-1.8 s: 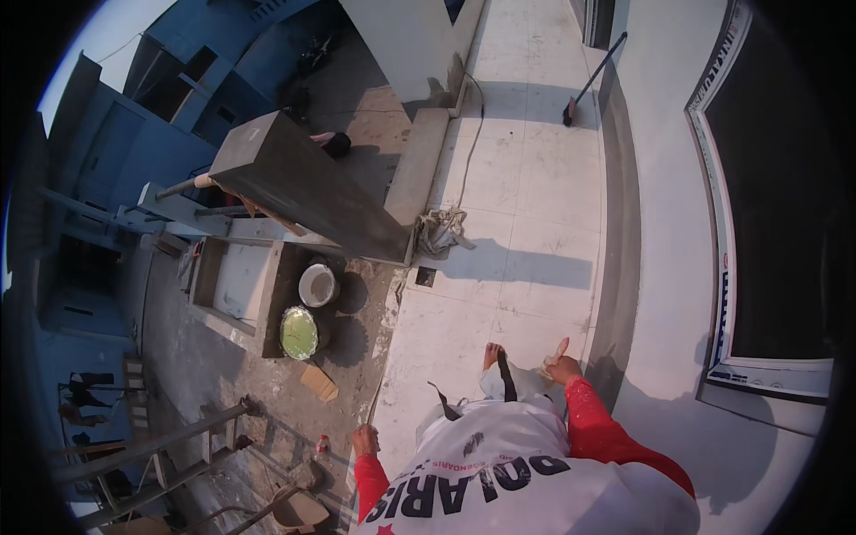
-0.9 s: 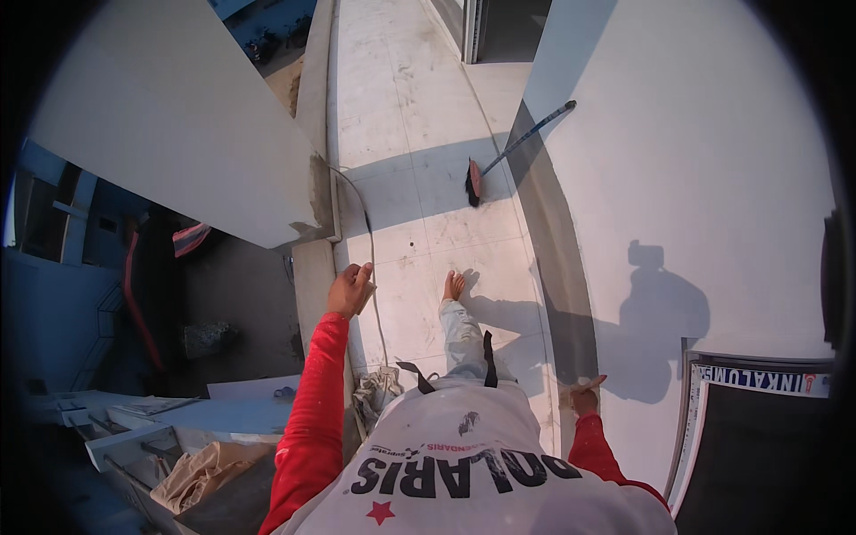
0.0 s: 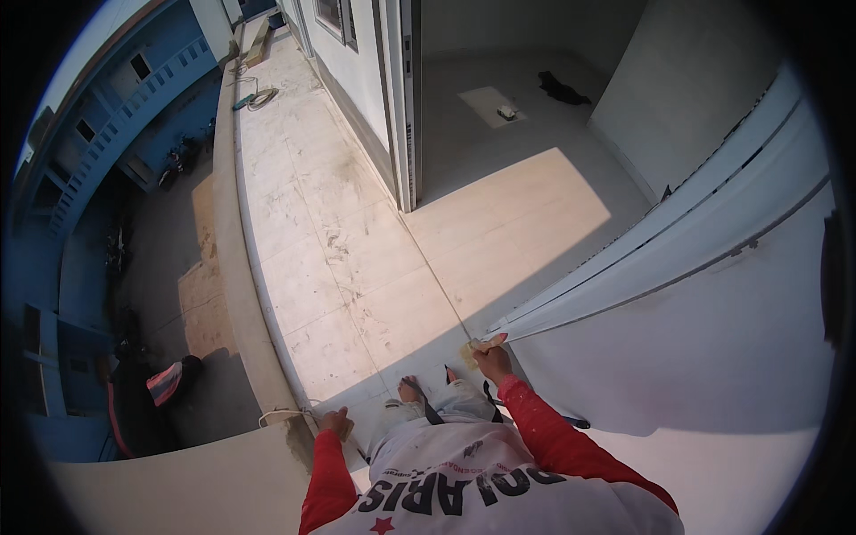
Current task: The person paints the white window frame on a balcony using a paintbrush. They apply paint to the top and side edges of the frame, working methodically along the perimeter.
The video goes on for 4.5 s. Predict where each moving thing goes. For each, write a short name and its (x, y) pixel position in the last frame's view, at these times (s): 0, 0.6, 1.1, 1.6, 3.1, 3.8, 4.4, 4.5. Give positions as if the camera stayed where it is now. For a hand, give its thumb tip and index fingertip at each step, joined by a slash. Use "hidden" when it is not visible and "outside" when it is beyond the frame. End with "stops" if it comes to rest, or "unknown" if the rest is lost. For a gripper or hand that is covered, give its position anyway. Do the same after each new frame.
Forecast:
wooden paintbrush with red tip: (480, 349) (505, 190) (529, 137) (526, 109) hidden outside (344, 19) (345, 17)
small flat scraper blade: (346, 429) (383, 208) hidden hidden hidden (405, 108) (433, 113) (432, 110)
left hand: (345, 406)/(340, 418) (399, 192)/(386, 209) (407, 178)/(400, 195) (432, 137)/(430, 153) (381, 91)/(384, 95) (397, 106)/(399, 113) (429, 111)/(430, 115) (427, 109)/(429, 113)
right hand: (472, 349)/(479, 350) (501, 186)/(500, 195) (528, 134)/(523, 137) (523, 103)/(524, 112) outside outside (345, 19)/(340, 19) (347, 17)/(341, 18)

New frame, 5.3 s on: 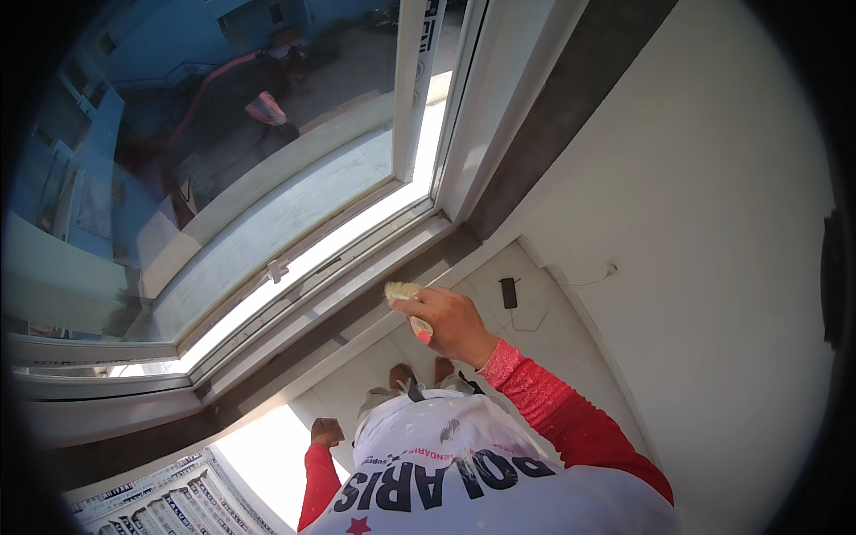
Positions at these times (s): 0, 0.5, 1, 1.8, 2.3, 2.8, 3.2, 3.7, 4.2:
wooden paintbrush with red tip: (411, 308) (401, 322) (475, 253) (457, 245) (449, 249) (461, 246) (449, 223) (453, 227) (331, 337)
small flat scraper blade: (337, 432) (346, 437) (349, 448) (342, 443) (340, 438) (341, 437) (353, 438) (357, 443) (341, 429)
left hand: (333, 417)/(329, 419) (344, 425)/(337, 422) (348, 440)/(342, 438) (345, 433)/(337, 427) (337, 448)/(334, 434) (340, 442)/(334, 433) (355, 447)/(348, 437) (357, 452)/(350, 439) (340, 436)/(340, 430)
right hand: (421, 315)/(403, 294) (407, 332)/(392, 307) (478, 268)/(469, 241) (448, 247)/(449, 223) (444, 257)/(437, 226) (459, 253)/(449, 231) (444, 229)/(438, 214) (456, 236)/(446, 217) (336, 344)/(317, 324)

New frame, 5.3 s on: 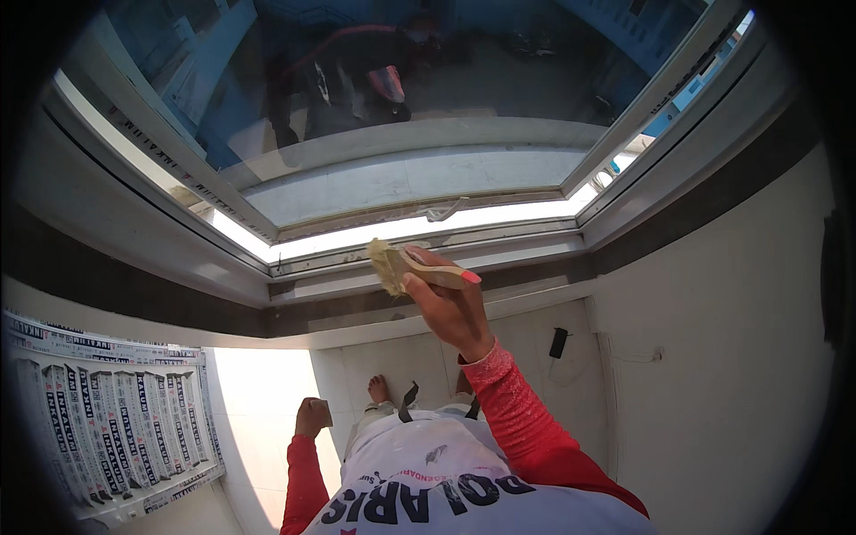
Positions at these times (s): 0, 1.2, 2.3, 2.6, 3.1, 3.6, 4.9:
wooden paintbrush with red tip: (417, 270) (354, 294) (368, 297) (323, 311) (300, 305) (294, 298) (300, 288)
small flat scraper blade: (325, 413) (308, 435) (284, 354) (267, 415) (287, 470) (283, 439) (283, 446)
left hand: (320, 403)/(319, 401) (306, 423)/(303, 425) (281, 363)/(277, 359) (265, 420)/(265, 420) (286, 471)/(286, 473) (282, 441)/(281, 441) (281, 444)/(281, 445)
right hand: (409, 278)/(411, 249) (348, 298)/(349, 274) (355, 292)/(375, 290) (310, 308)/(322, 298) (296, 310)/(302, 302) (290, 309)/(293, 294) (283, 303)/(283, 287)

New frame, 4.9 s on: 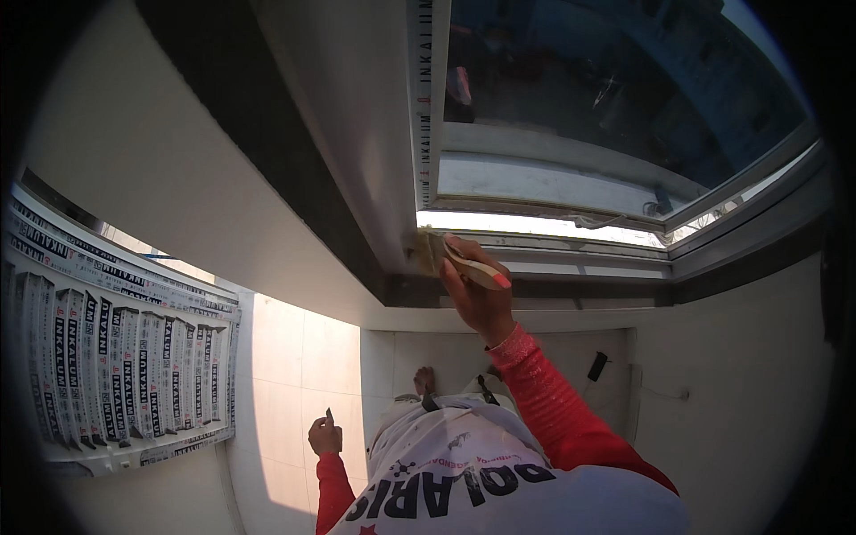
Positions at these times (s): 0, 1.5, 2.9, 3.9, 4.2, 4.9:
wooden paintbrush with red tip: (457, 259) (469, 333) (343, 414) (343, 434) (345, 435) (348, 439)
small flat scraper blade: (330, 421) (487, 348) (433, 249) stops
left hand: (330, 419)/(327, 420) (464, 364)/(463, 364) (339, 422)/(338, 431) (338, 435)/(341, 445) (341, 436)/(343, 446) (344, 440)/(348, 450)
right hand: (434, 271)/(436, 254) (482, 363)/(487, 347) (441, 259)/(440, 255) stops

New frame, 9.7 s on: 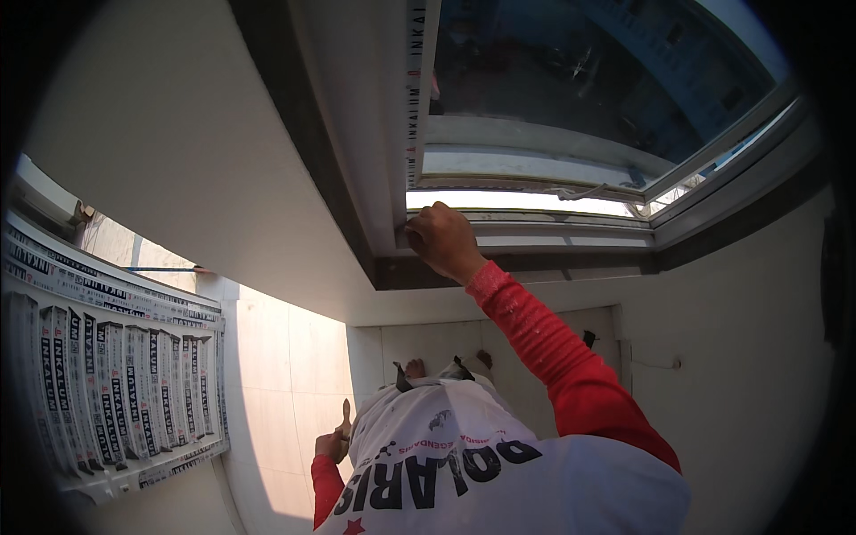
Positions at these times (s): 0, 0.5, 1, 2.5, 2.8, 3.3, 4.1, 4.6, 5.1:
wooden paintbrush with red tip: (344, 427) (346, 425) (348, 427) (347, 425) (342, 420) (397, 379) (522, 355) (521, 364) (470, 256)
small flat scraper blade: (405, 227) (407, 240) (412, 230) (409, 248) (405, 272) (444, 365) (524, 389) (506, 392) (303, 385)
left hand: (342, 429)/(344, 437) (346, 430)/(345, 437) (347, 432)/(346, 438) (342, 427)/(347, 437) (339, 424)/(340, 433) (397, 399)/(376, 399) (515, 386)/(507, 380) (505, 388)/(498, 392) (319, 370)/(318, 370)
right hand: (412, 236)/(412, 232) (416, 243)/(417, 241) (421, 236)/(423, 233) (417, 250)/(416, 247) (414, 275)/(412, 271) (453, 368)/(449, 365) (530, 389)/(531, 382) (520, 369)/(506, 365) (444, 268)/(456, 253)

